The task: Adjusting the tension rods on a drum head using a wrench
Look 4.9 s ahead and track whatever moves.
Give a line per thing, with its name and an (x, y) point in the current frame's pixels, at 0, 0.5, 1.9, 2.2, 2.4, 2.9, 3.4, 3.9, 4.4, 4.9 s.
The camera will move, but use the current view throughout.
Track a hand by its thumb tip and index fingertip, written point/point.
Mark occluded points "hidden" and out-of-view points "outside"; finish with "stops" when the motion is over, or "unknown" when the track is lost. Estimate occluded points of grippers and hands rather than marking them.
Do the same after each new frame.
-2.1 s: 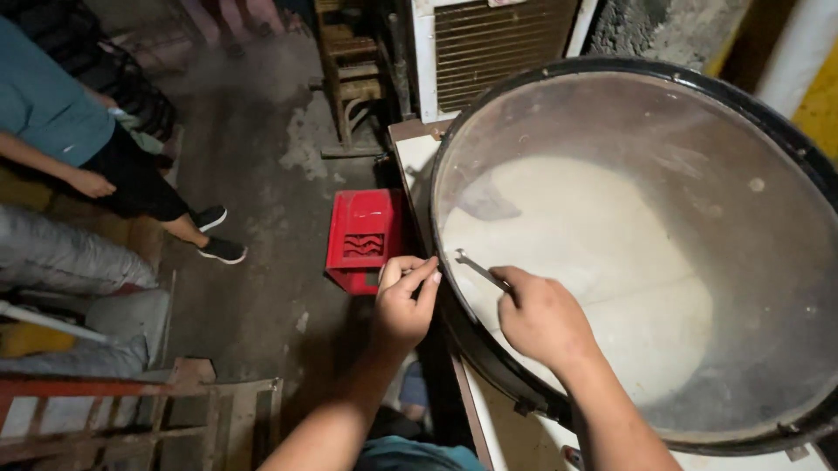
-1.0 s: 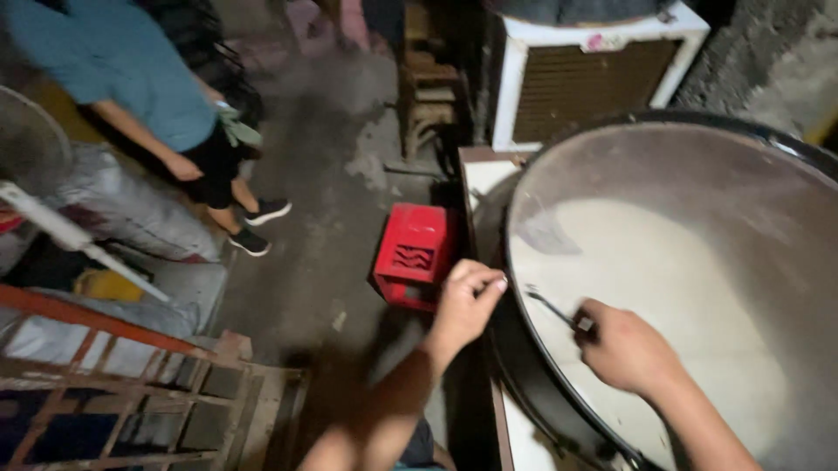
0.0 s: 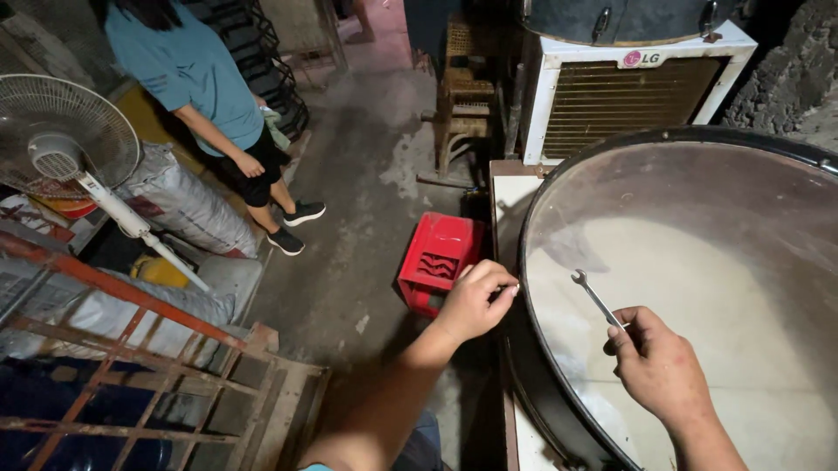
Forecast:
silver combination wrench: (601, 306) (606, 306) (599, 314) (599, 313) (603, 316) (601, 311) (599, 313) (598, 313) (591, 310) (564, 306)
left hand: (514, 290)/(514, 283) (509, 294)/(513, 283) outside/(457, 470) (438, 444)/(429, 440) (425, 437)/(417, 432) (427, 441)/(423, 423) (418, 441)/(411, 433) (411, 442)/(405, 434) (431, 433)/(421, 413) (477, 328)/(481, 310)
right hand: (616, 332)/(612, 330) (618, 327)/(623, 325) (628, 335)/(621, 339) (628, 335)/(622, 338) (630, 338)/(623, 342) (627, 334)/(622, 339) (627, 331)/(625, 337) (622, 334)/(618, 332) (607, 345)/(614, 334) (579, 317)/(583, 322)

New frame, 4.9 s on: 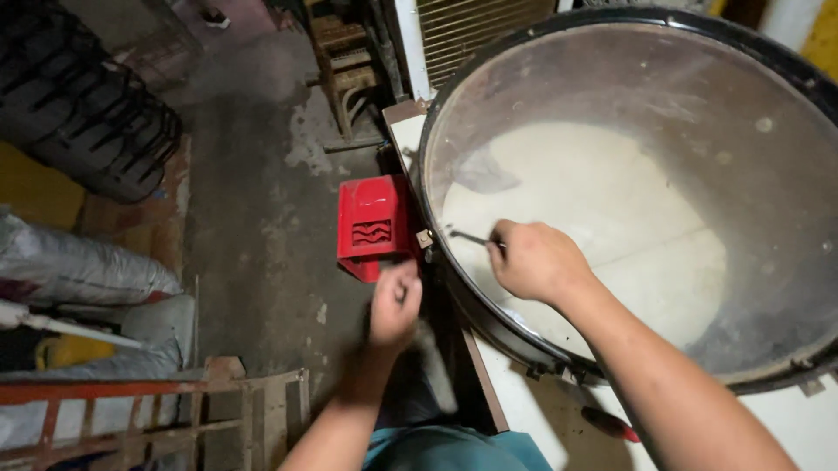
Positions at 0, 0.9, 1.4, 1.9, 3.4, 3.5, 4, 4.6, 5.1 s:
silver combination wrench: (479, 241) (484, 245) (486, 247) (472, 233) (440, 398) (444, 357) outside (465, 254) (511, 257)
left hand: (415, 287)/(412, 268) (425, 247)/(428, 236) (426, 243)/(424, 230) (436, 239)/(431, 216) (440, 198)/(445, 197) (440, 194)/(445, 196) (433, 197)/(451, 203) (432, 206)/(445, 206) (434, 213)/(442, 206)
right hand: (495, 247)/(502, 249) (450, 246)/(460, 248) (503, 261)/(505, 256) (484, 243)/(490, 245) (462, 423)/(464, 419) (455, 385)/(464, 365) outside (468, 254)/(472, 261) (520, 265)/(523, 276)

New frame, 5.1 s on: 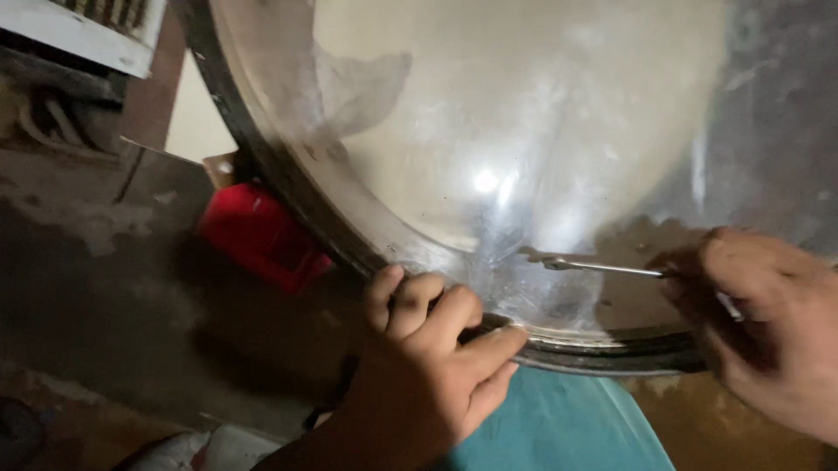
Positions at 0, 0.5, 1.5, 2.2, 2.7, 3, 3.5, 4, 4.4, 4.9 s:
silver combination wrench: (626, 270) (673, 270) outside outside outside outside outside outside outside outside
left hand: (514, 365)/(512, 342) (487, 389)/(473, 396) (549, 388)/(523, 382) outside (833, 342)/(798, 347) (808, 313)/(819, 362) (799, 315)/(814, 357) (800, 313)/(815, 354) outside/(776, 320) outside
right hand: (672, 285)/(690, 298) (705, 288)/(700, 288) outside outside outside outside outside outside outside outside

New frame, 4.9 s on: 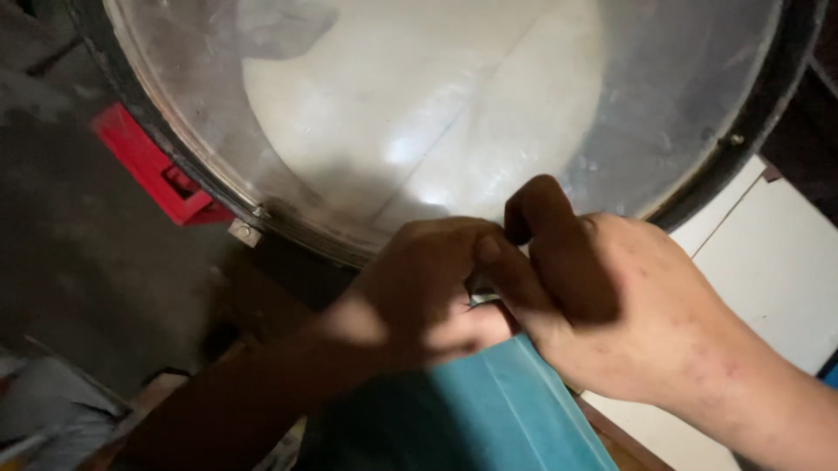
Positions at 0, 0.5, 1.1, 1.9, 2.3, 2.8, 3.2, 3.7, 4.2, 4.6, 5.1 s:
silver combination wrench: (482, 290) (486, 293) (506, 281) (519, 250) (497, 263) (504, 262) (540, 262) (543, 265) (546, 267) (548, 269) hidden
left hand: (512, 306)/(503, 294) (507, 292)/(500, 294) (437, 282)/(496, 262) (489, 267)/(513, 252) (478, 291)/(492, 273) (475, 275)/(490, 265) (504, 303)/(515, 290) (730, 194)/(693, 184) (545, 270)/(527, 279) (499, 272)/(502, 298) (534, 269)/(510, 270)
right hand: (483, 249)/(530, 248) (704, 227)/(665, 209) (694, 173)/(687, 171) (664, 171)/(657, 176) (660, 168)/(655, 173) (659, 171)/(652, 175) (661, 170)/(654, 175) (664, 161)/(651, 176) (679, 170)/(653, 176) (661, 180)/(648, 174) (662, 183)/(650, 175)

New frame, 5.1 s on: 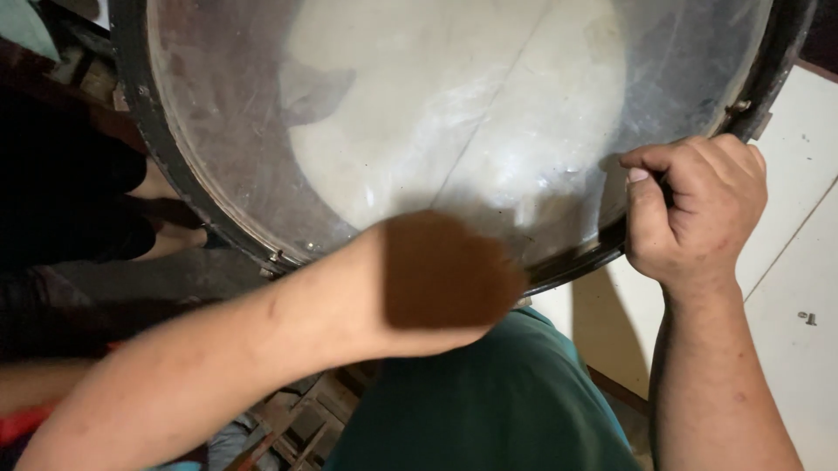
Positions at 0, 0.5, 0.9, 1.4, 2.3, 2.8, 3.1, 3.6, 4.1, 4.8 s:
silver combination wrench: hidden hidden hidden (474, 285) (517, 272) (540, 265) (425, 217) (428, 198) (413, 175) (417, 188)
L-shaped socket wrench: hidden hidden hidden hidden outside outside outside (147, 246) (387, 244) (477, 233)
left hand: (493, 284)/(474, 287) (589, 247)/(602, 219) (522, 243)/(535, 208) (462, 301)/(411, 317) (498, 312)/(472, 313) (490, 320)/(511, 306) (408, 272)/(418, 251) (402, 261)/(410, 234) (387, 223)/(383, 217) (399, 259)/(394, 247)
right hand: (640, 177)/(627, 170) (662, 161)/(624, 175) (648, 172)/(632, 175) (635, 173)/(624, 172) (646, 174)/(635, 157) (616, 125)/(605, 111) (251, 175)/(243, 148) (282, 145)/(303, 161) (516, 193)/(507, 207) (524, 254)/(536, 272)

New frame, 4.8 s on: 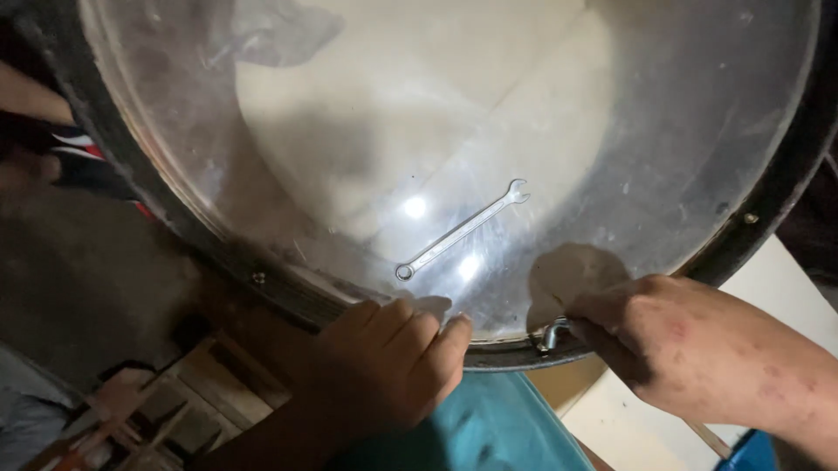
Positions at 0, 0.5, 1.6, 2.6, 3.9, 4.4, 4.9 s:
L-shaped socket wrench: (563, 326) (552, 327) (565, 296) (534, 287) (693, 400) outside outside
left hand: (460, 335)/(463, 323) (454, 332)/(460, 329) (454, 328)/(452, 331) (451, 327)/(454, 330) (434, 360)/(418, 368) (524, 382)/(530, 391) (529, 380)/(530, 347)
right hand: (568, 333)/(571, 349) (566, 336)/(592, 358) (581, 280)/(587, 280) (538, 284)/(548, 279) (669, 357)/(642, 316) (562, 396)/(562, 377) (556, 376)/(547, 365)

